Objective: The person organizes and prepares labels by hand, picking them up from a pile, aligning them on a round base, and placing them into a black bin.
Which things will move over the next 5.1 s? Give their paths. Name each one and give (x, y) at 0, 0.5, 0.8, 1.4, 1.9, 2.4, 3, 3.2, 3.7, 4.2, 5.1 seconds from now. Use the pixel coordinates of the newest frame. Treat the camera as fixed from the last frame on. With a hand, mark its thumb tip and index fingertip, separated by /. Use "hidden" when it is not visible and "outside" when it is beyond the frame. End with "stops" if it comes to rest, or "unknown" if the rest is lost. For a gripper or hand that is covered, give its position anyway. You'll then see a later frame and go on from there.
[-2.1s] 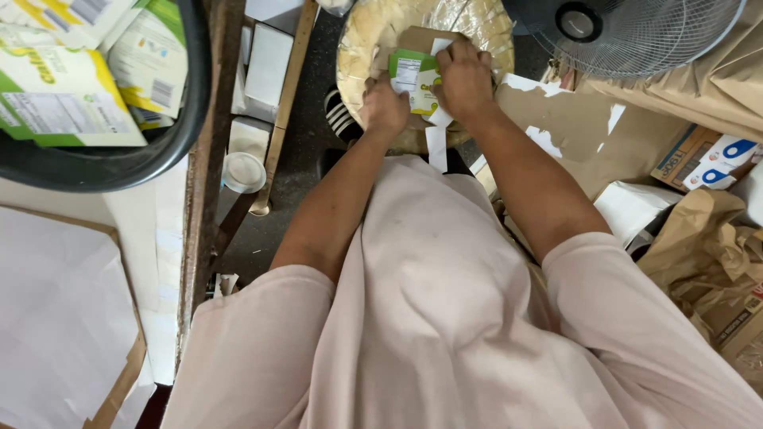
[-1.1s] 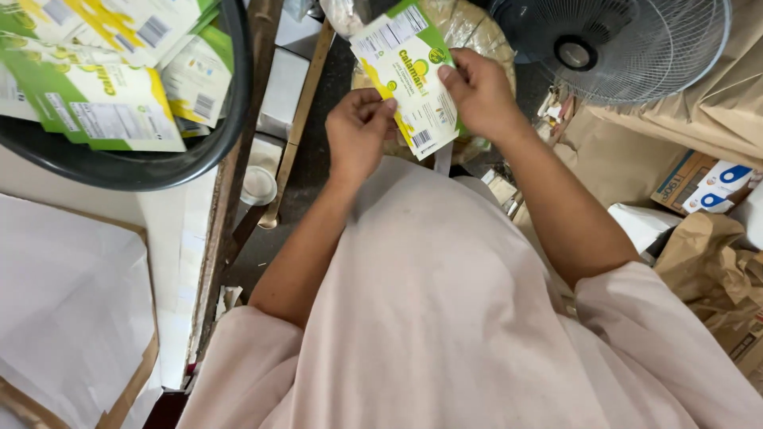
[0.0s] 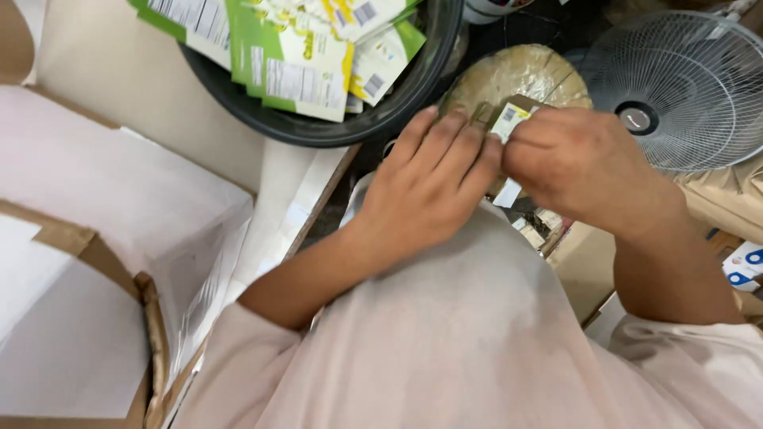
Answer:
stack of green and yellow Calamansi labels: (480, 170) (423, 249) (375, 218) hidden hidden hidden hidden hidden hidden hidden hidden
stack of green and yellow Calamansi labels: hidden hidden hidden hidden hidden (521, 129) (532, 108) (535, 86) (538, 89) (559, 94) (590, 166)
brown paper wrapper with marked label: (510, 125) (510, 125) (510, 125) (510, 125) (537, 129) (535, 153) (527, 157) stops
left hand: (483, 171)/(488, 135) (433, 194)/(433, 206) (321, 161)/(324, 163) (209, 17)/(169, 8) (508, 134)/(511, 123) (498, 126)/(515, 96) (515, 107)/(541, 77) (518, 89)/(501, 68) (515, 84)/(517, 86) (539, 90)/(541, 87) (591, 170)/(628, 129)
right hand: (518, 165)/(523, 163) (461, 202)/(461, 192) (523, 277)/(519, 253) unknown

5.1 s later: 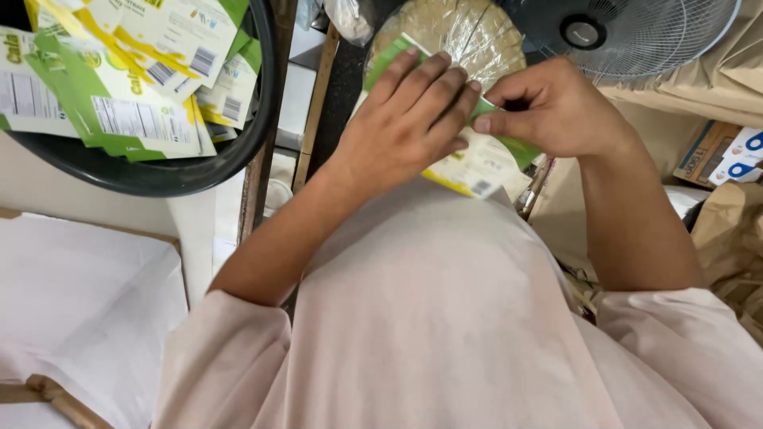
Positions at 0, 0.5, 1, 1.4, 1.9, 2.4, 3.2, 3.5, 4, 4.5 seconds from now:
stack of green and yellow Calamansi labels: (465, 137) (469, 167) (349, 205) (253, 246) (339, 230) (368, 233) (407, 143) (383, 125) outside outside
red and white checkered sheet: hidden hidden (372, 43) (105, 110) stops
left hand: (460, 144)/(472, 93) (447, 176)/(446, 125) (291, 241)/(271, 252) (262, 228)/(219, 218) (330, 248)/(331, 234) (345, 246)/(361, 210) (376, 146)/(368, 130) (337, 150)/(324, 139) outside outside
right hand: (481, 126)/(492, 127) (469, 133)/(459, 145) (439, 97)/(438, 80) (221, 187)/(207, 164) (356, 229)/(356, 218) (382, 223)/(375, 208) (443, 97)/(423, 84) (442, 97)/(437, 52) unknown

